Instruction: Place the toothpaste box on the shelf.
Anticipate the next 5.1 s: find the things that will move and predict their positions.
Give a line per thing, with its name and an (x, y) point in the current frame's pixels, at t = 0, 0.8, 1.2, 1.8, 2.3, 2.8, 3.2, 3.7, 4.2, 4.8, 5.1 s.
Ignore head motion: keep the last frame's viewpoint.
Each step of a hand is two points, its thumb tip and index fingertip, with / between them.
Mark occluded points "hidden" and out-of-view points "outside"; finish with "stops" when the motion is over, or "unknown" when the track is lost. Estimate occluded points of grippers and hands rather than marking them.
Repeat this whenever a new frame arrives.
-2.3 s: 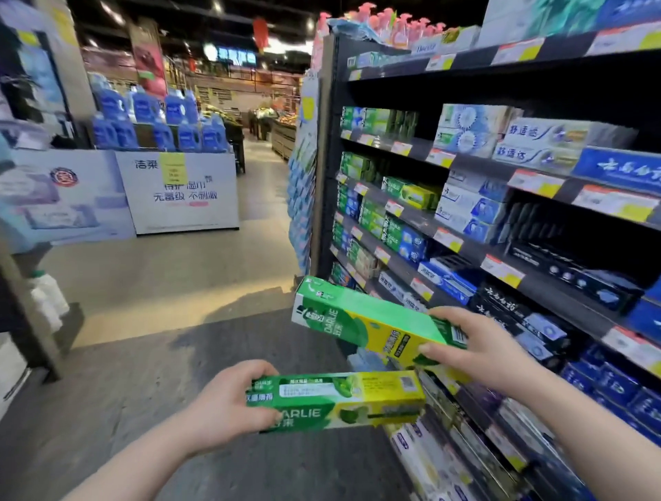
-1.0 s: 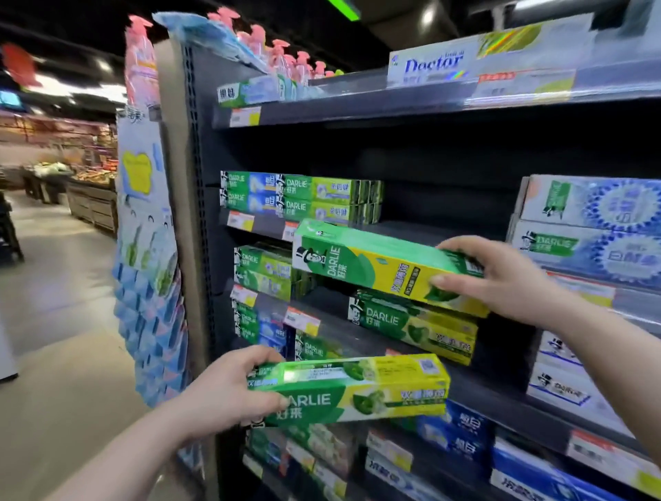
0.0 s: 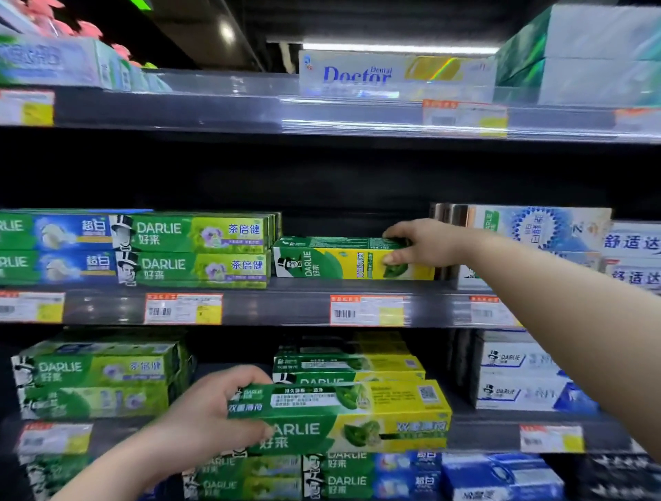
green and yellow Darlie toothpaste box: (339, 417) (339, 327) (360, 222) (360, 227) (360, 233) (358, 233) (360, 232) (359, 231) (364, 222) (364, 222) hidden
left hand: (276, 426)/(280, 381) (288, 340)/(283, 295) (326, 223)/(317, 205) (330, 216)/(323, 199) (302, 243)/(316, 207) (299, 249)/(315, 204) (301, 248)/(311, 199) (264, 186)/(255, 181) (328, 302)/(327, 286) outside unknown
right hand: (378, 259)/(381, 233) (405, 212)/(390, 188) (491, 200)/(475, 183) (460, 202)/(447, 187) (415, 223)/(403, 197) (414, 233)/(411, 210) (414, 234)/(411, 210) (403, 221)/(402, 184) (383, 283)/(383, 244) outside unknown

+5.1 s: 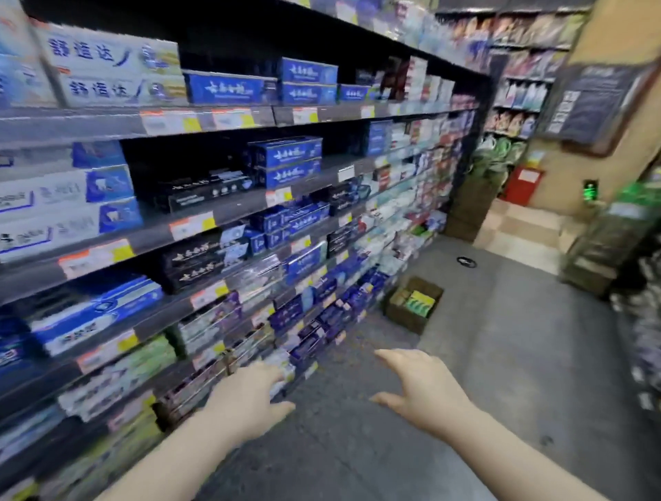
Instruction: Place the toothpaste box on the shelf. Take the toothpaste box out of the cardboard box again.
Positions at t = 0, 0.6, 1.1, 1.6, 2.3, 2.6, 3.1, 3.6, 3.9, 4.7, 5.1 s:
green and yellow Darlie toothpaste box: (424, 299) (424, 299) (424, 299) (424, 299) (424, 299) (424, 299) (424, 299) (424, 299) (424, 299) (413, 289) (411, 282)
left hand: (299, 398)/(286, 371) (445, 342)/(429, 329) (466, 282)/(455, 274) (475, 251)/(462, 247) (443, 229)/(433, 231) (444, 232)/(436, 234) (439, 255)/(431, 259) (428, 290)/(418, 292) (423, 300)/(413, 301) (418, 306)/(406, 305) (420, 312)/(408, 312)
right hand: (366, 395)/(368, 346) (507, 355)/(508, 329) (522, 292)/(527, 282) (524, 252)/(523, 245) (472, 220)/(468, 217) (462, 223)/(457, 222) (442, 242)/(437, 244) (426, 282)/(418, 282) (422, 295)/(411, 293) (421, 286)/(414, 284) (421, 282)/(415, 280)

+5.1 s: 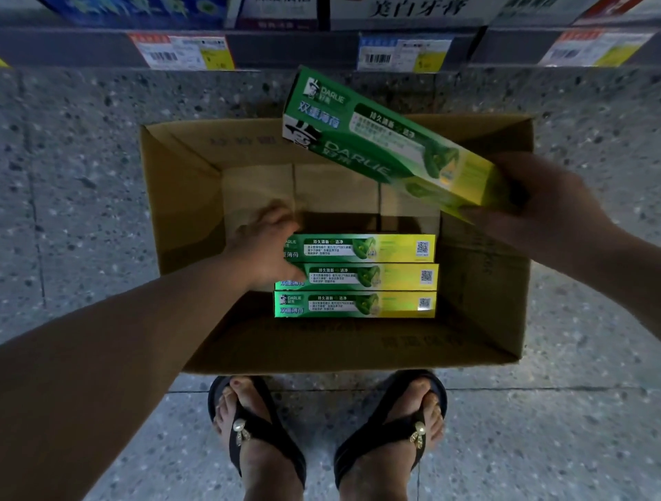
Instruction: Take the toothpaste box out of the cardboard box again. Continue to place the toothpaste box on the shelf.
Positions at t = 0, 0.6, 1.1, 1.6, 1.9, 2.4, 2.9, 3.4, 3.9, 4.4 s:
green and yellow Darlie toothpaste box: (356, 248) (275, 377) hidden hidden hidden hidden hidden hidden hidden hidden
left hand: (303, 276)/(299, 223) (95, 469)/(109, 325) unknown

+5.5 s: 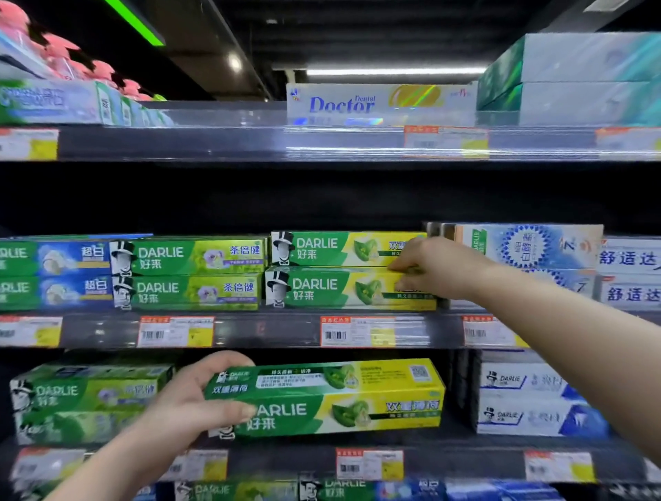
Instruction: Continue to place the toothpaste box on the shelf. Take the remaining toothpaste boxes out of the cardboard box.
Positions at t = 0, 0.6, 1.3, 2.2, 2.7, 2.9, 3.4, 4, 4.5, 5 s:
green and yellow Darlie toothpaste box: (325, 398) (347, 262) (359, 250) (353, 254) (355, 254) (355, 254) (364, 248) (364, 248) hidden hidden
left hand: (254, 449)/(269, 367) (291, 278)/(290, 242) (318, 234)/(303, 212) (296, 267)/(289, 223) (292, 266)/(287, 223) (292, 265)/(286, 219) (317, 287)/(304, 252) outside unknown
right hand: (391, 282)/(385, 263) (481, 205)/(476, 198) (467, 228)/(460, 225) (425, 263)/(411, 224) (420, 269)/(412, 225) (419, 271)/(411, 226) (446, 279)/(441, 220) outside unknown

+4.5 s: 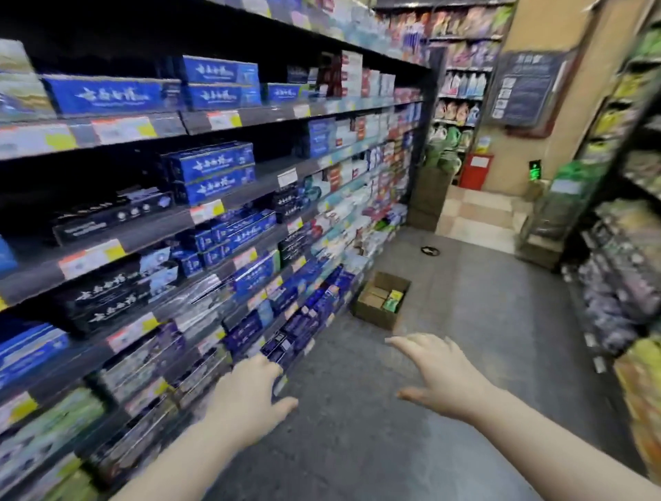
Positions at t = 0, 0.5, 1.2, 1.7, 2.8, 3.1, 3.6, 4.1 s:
left hand: (302, 396)/(282, 374) (382, 335)/(365, 323) (420, 258)/(411, 253) (432, 231)/(420, 230) (407, 225)/(402, 229) (403, 242)/(400, 247) (399, 282)/(395, 286) (395, 302)/(384, 301)
right hand: (391, 388)/(382, 332) (458, 336)/(453, 301) (463, 263)/(464, 249) (466, 227)/(462, 218) (419, 217)/(410, 218) (408, 235)/(402, 238) (399, 276)/(393, 278) (399, 295)/(387, 296)

